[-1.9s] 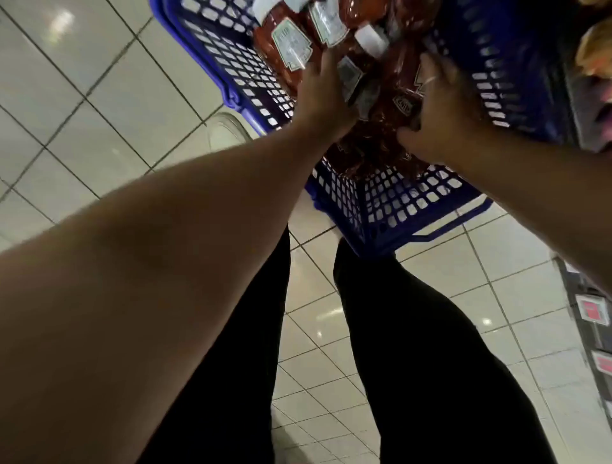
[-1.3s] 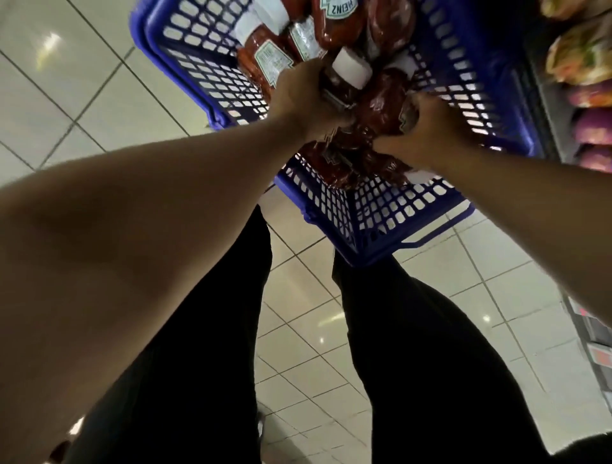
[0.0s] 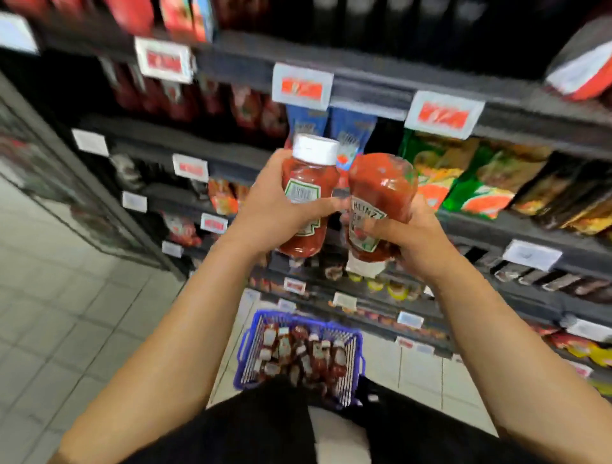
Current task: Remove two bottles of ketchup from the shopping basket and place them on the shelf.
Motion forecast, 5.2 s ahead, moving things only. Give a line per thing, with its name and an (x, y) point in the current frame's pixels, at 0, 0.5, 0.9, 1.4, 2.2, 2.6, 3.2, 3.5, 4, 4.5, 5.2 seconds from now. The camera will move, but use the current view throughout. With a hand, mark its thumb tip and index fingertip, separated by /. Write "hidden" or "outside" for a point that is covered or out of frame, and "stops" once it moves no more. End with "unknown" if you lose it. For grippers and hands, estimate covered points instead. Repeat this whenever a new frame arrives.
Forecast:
Heinz ketchup bottle with white cap: (306, 198) outside outside outside (351, 15) outside outside outside outside stops
Heinz ketchup bottle with white cap: (377, 210) outside outside outside outside outside outside outside outside outside outside
left hand: (341, 203)/(313, 166) outside outside outside (310, 16)/outside (359, 5)/outside (357, 2)/outside outside (418, 36)/(420, 14) (445, 28)/(437, 31) (441, 34)/(434, 8)
right hand: (358, 228)/(357, 193) outside outside (423, 11)/outside outside outside outside outside (435, 46)/(479, 21) (407, 48)/(473, 9) (421, 47)/(459, 15)

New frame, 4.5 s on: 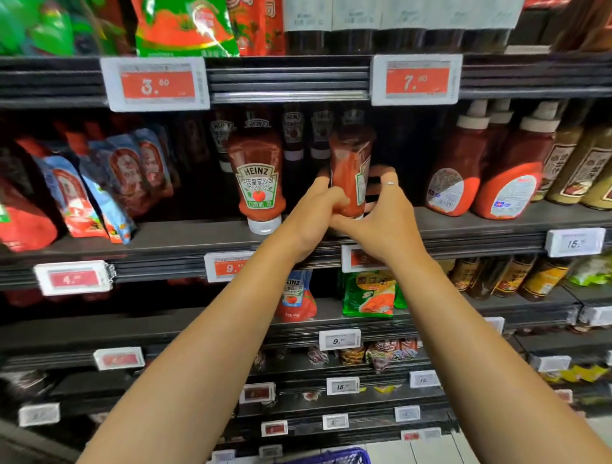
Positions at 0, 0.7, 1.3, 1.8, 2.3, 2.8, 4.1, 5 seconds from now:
Heinz ketchup bottle with white cap: (257, 179) (257, 179) (258, 181) (265, 177) (292, 156) (292, 141) (292, 136) (292, 136)
Heinz ketchup bottle with white cap: (351, 175) (348, 176) (325, 178) (313, 174) (332, 153) (325, 139) (321, 131) (325, 132)
left hand: (351, 202)/(343, 199) (346, 198)/(332, 179) (273, 206)/(228, 179) (281, 204)/(249, 172) (306, 174)/(278, 145) (300, 160)/(279, 143) (286, 154)/(245, 136) (277, 151)/(209, 142)
right hand: (324, 216)/(361, 176) (334, 210)/(353, 181) (312, 213)/(334, 182) (304, 208)/(328, 172) (320, 179)/(342, 150) (316, 164)/(327, 139) (292, 147)/(300, 98) (304, 154)/(337, 129)

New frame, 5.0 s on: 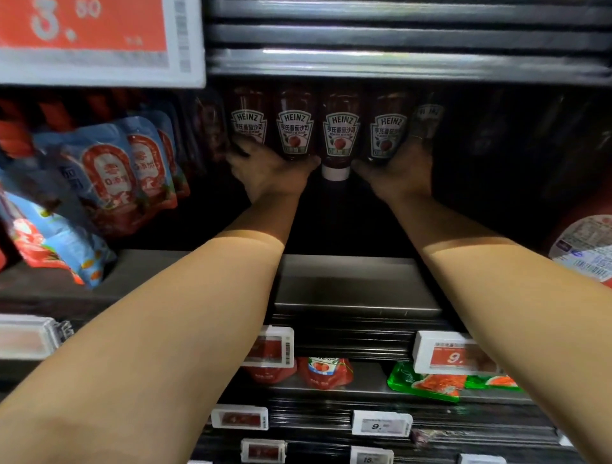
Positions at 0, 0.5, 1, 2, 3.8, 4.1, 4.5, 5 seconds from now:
left hand: (318, 155)/(231, 136) (309, 157)/(230, 135) (299, 158)/(245, 142) (220, 376)/(229, 357) outside outside outside outside
right hand: (354, 162)/(403, 130) (362, 159)/(407, 129) (379, 181)/(412, 153) (542, 404)/(534, 378) outside outside outside outside

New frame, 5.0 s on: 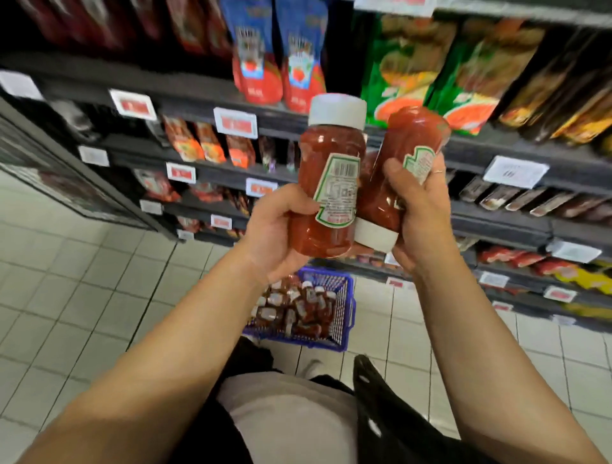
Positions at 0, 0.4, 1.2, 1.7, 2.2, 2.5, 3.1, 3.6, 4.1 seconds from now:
Heinz ketchup bottle with white cap: (330, 177) hidden outside outside outside hidden outside outside outside
Heinz ketchup bottle with white cap: (402, 177) outside outside outside outside outside outside outside outside
left hand: (330, 210)/(362, 183) outside outside outside outside outside outside outside outside
right hand: (376, 168)/(392, 148) outside outside outside outside outside outside outside outside

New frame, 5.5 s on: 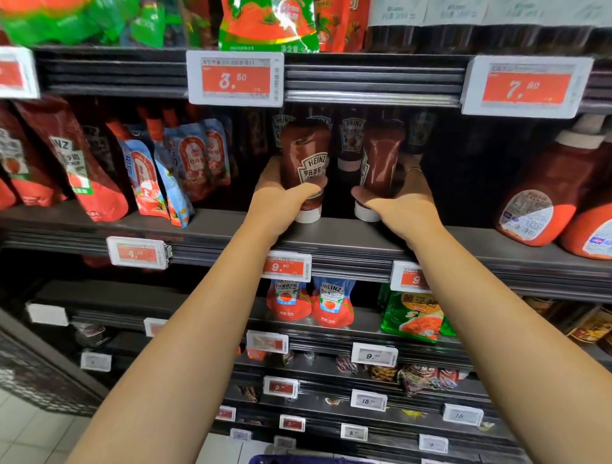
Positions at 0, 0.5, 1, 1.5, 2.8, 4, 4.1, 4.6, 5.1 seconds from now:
Heinz ketchup bottle with white cap: (307, 169) (318, 171) (333, 170) (403, 162) (397, 150) (344, 154) (343, 152) (328, 157) (275, 149)
Heinz ketchup bottle with white cap: (379, 168) (375, 174) (384, 173) (449, 166) (454, 146) (424, 135) (423, 136) (421, 141) (421, 141)
left hand: (321, 183)/(305, 161) (325, 184)/(311, 165) (340, 191)/(326, 173) (407, 177)/(393, 167) (401, 163)/(391, 152) (348, 168)/(340, 149) (350, 167)/(338, 151) (332, 168)/(324, 157) (280, 159)/(268, 151)
right hand: (351, 191)/(382, 167) (371, 192)/(382, 164) (377, 184)/(392, 161) (421, 179)/(450, 157) (437, 158)/(473, 137) (403, 151)/(430, 145) (408, 153)/(441, 144) (328, 156)/(343, 138) (279, 147)/(290, 148)

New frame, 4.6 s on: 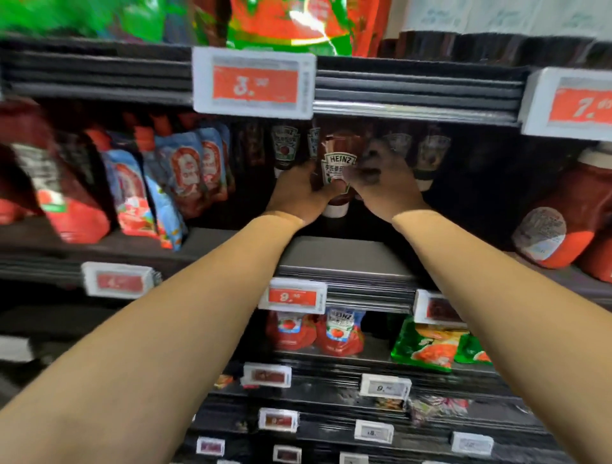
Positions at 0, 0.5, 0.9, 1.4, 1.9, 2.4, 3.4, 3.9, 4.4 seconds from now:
Heinz ketchup bottle with white cap: (338, 172) (279, 162) (279, 156) (281, 152) (282, 154) (282, 154) hidden hidden hidden
left hand: (341, 183)/(331, 171) (284, 173)/(270, 164) (282, 173)/(271, 156) (285, 183)/(272, 154) (277, 192)/(274, 182) (259, 242)/(259, 231) outside unknown
right hand: (339, 171)/(353, 152) (285, 160)/(295, 160) (291, 173)/(292, 166) (293, 178)/(298, 159) (351, 209)/(361, 196) (424, 274)/(424, 256) outside outside outside

